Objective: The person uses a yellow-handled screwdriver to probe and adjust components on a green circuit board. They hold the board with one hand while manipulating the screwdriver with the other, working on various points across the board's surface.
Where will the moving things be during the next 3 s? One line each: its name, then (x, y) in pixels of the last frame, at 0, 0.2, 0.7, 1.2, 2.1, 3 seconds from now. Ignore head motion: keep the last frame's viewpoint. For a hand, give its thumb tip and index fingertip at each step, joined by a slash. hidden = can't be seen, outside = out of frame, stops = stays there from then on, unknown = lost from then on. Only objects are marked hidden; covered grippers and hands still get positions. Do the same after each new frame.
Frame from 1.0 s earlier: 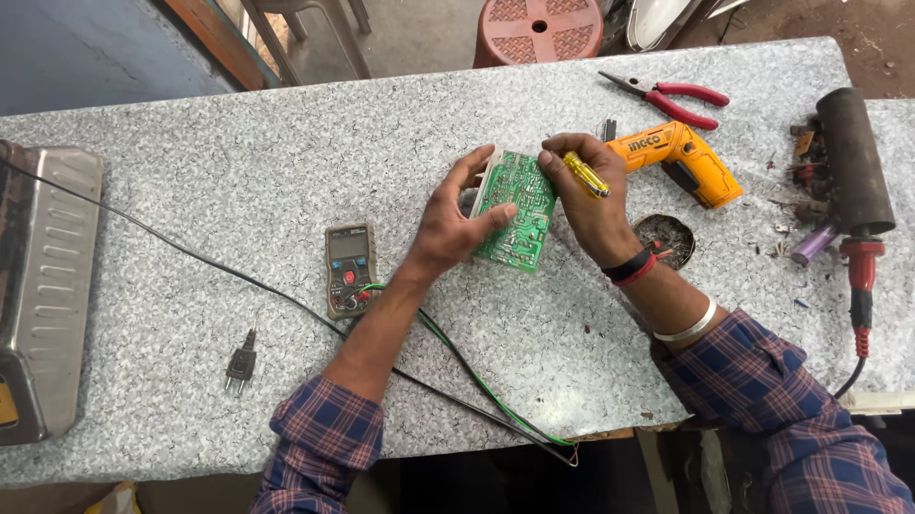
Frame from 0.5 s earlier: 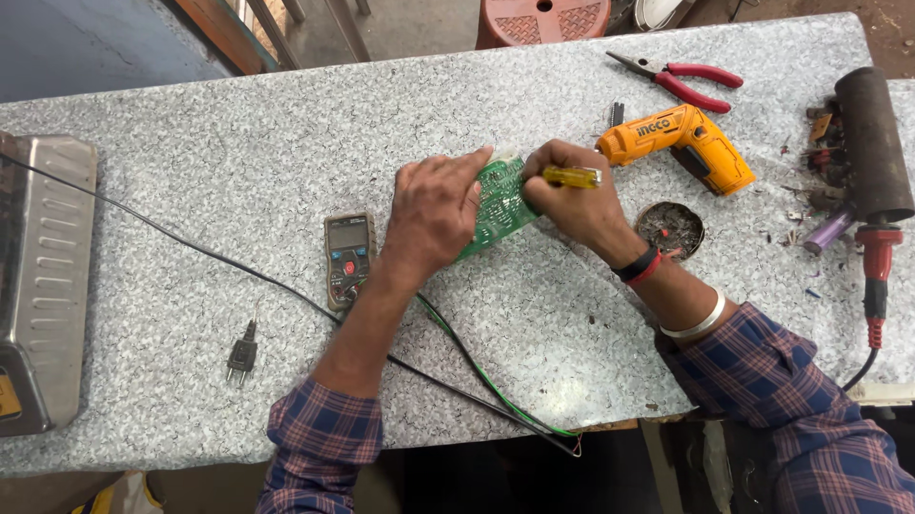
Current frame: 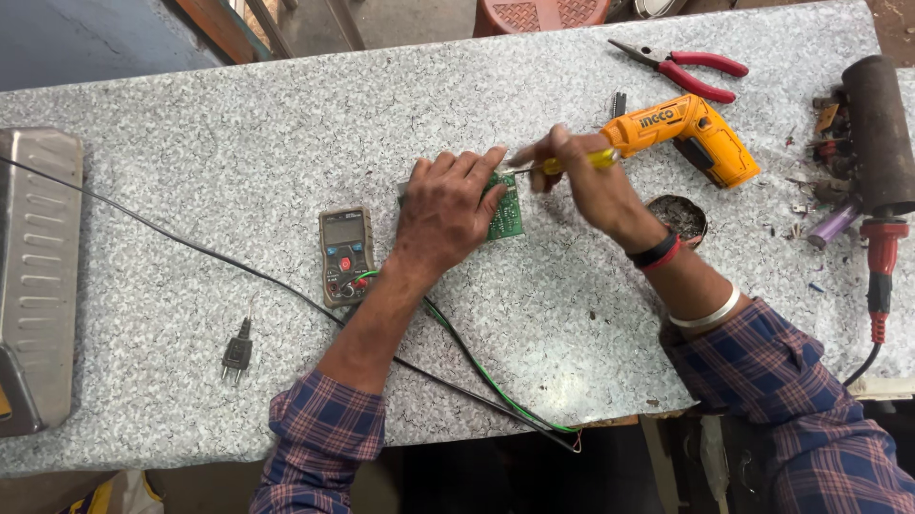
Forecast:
yellow-handled screwdriver: (566, 164) (580, 143) (574, 139) (562, 152) (574, 158) (565, 171)
left hand: (505, 189)/(501, 147) (502, 193)/(497, 152) (519, 241)/(494, 133) (516, 242)/(496, 146) (520, 251)/(503, 159) (523, 249)/(507, 158)
right hand: (557, 130)/(521, 167) (542, 130)/(542, 141) (539, 160)/(538, 157) (531, 189)/(530, 181) (552, 191)/(544, 185) (542, 205)/(534, 198)

